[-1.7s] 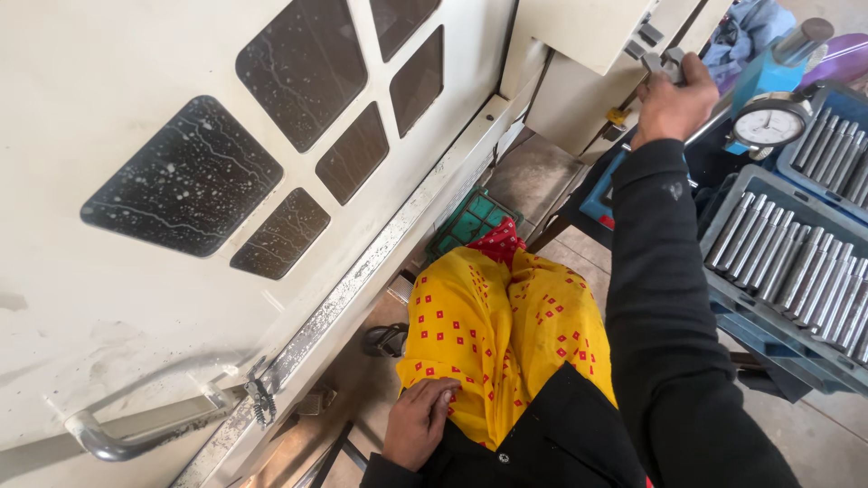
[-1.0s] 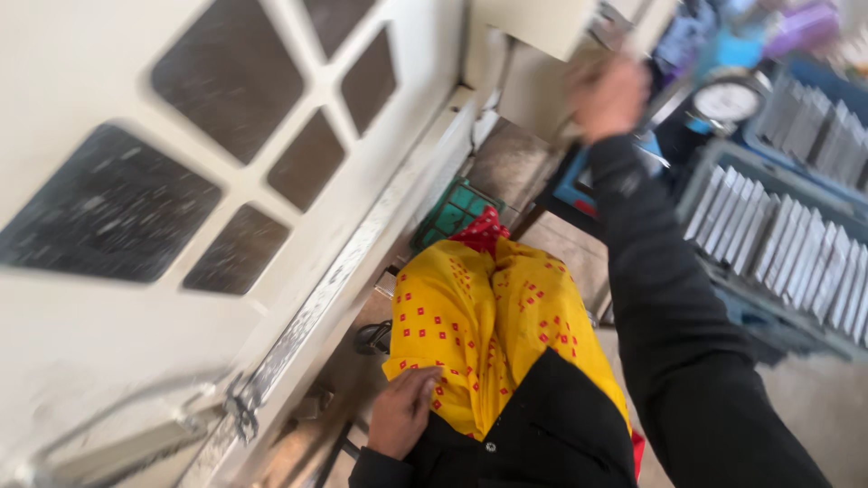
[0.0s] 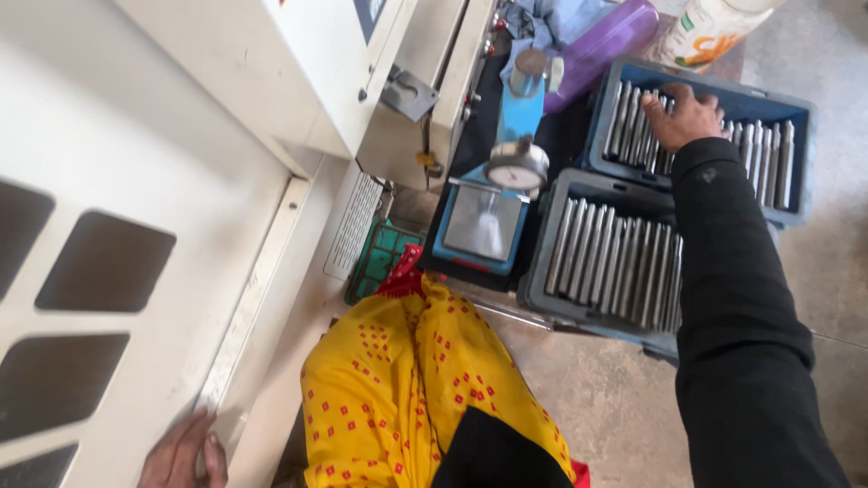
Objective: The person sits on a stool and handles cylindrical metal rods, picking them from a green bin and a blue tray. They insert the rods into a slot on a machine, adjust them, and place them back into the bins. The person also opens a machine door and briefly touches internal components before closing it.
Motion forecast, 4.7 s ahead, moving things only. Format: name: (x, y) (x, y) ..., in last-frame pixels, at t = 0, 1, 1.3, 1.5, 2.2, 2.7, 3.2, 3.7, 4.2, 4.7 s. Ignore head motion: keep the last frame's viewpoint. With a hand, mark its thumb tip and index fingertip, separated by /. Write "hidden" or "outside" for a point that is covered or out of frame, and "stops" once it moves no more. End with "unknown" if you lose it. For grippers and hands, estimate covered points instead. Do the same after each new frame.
bunch of steel rods: hidden (684, 99) (679, 104) (719, 121) (746, 163) (692, 203) (620, 238) (635, 237) (632, 231) (629, 231)
left hand: (206, 435)/(208, 420) (231, 411)/(235, 395) (225, 415)/(231, 398) (224, 420)/(229, 400) (215, 416)/(222, 400) (210, 414)/(215, 396) (401, 354)/(401, 334) (633, 299)/(621, 211) (644, 290)/(624, 206) (633, 281)/(609, 206)
right hand: (645, 101)/(670, 89) (653, 118)/(689, 64) (654, 113)/(709, 50) (720, 93)/(830, 43) (753, 150)/outside (704, 178)/(775, 118) (623, 208)/(652, 179) (634, 199)/(667, 176) (674, 213)/(685, 202) (632, 209)/(664, 174)

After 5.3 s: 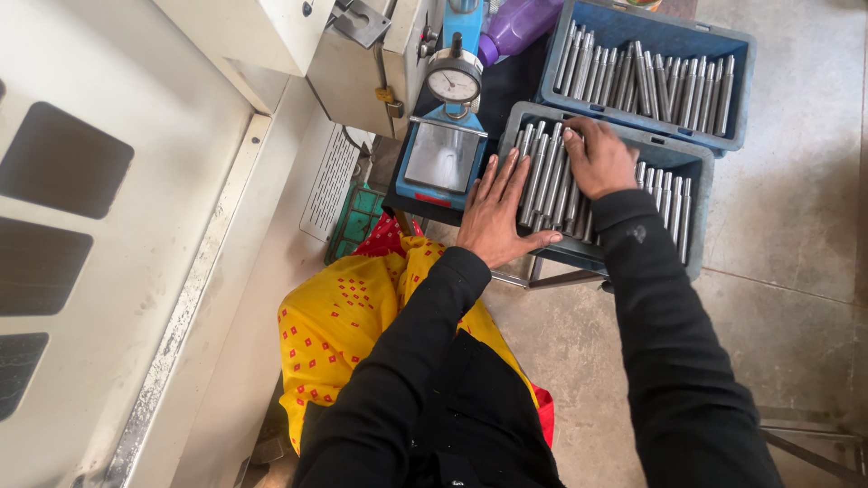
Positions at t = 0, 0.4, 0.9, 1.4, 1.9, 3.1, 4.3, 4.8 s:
left hand: (560, 242)/(525, 157) (556, 239)/(523, 158) (546, 233)/(514, 164) (539, 226)/(511, 165) (548, 235)/(522, 164) (557, 230)/(543, 166) (560, 227)/(546, 168) (550, 236)/(533, 169)
right hand: (570, 131)/(572, 123) (559, 133)/(554, 121) (557, 130)/(552, 121) (534, 127)/(527, 117) (526, 128)/(521, 122) (550, 126)/(553, 124) (564, 115)/(564, 118) (569, 109)/(563, 117)

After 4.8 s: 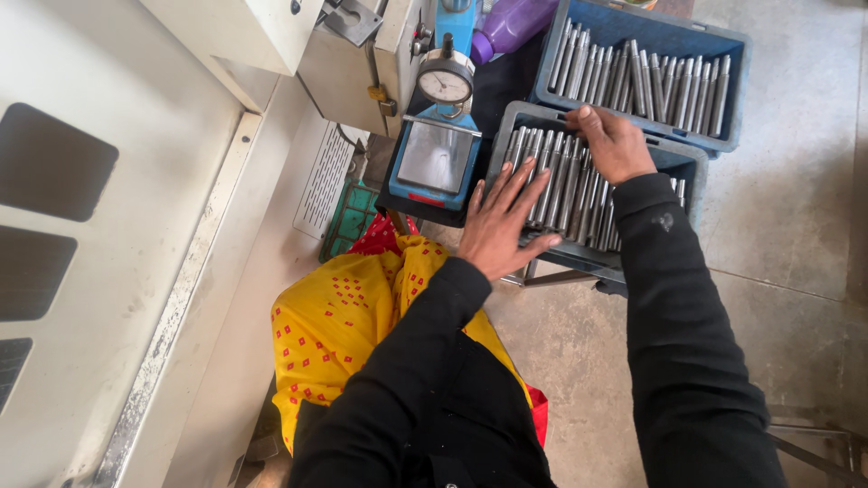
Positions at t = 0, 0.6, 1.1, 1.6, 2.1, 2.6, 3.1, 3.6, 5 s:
bunch of steel rods: (547, 180) (506, 191) stops
bunch of steel rods: hidden hidden (532, 66) (532, 66) (520, 77) (506, 53) (509, 56) (522, 60) (467, 372)
left hand: (559, 239)/(543, 172) (404, 312)/(387, 263) (206, 363)/(198, 336) (210, 371)/(203, 352) (211, 368)/(206, 350) (210, 368)/(204, 351) (210, 370)/(204, 355) (205, 367)/(203, 353) (475, 395)/(478, 329)
right hand: (580, 113)/(572, 122) (528, 133)/(537, 109) (599, 67)/(600, 63) (539, 14)/(551, 16) (512, 29)/(529, 37) (507, 55)/(525, 28) (500, 54)/(519, 37) (520, 58)/(533, 40) (454, 358)/(461, 345)

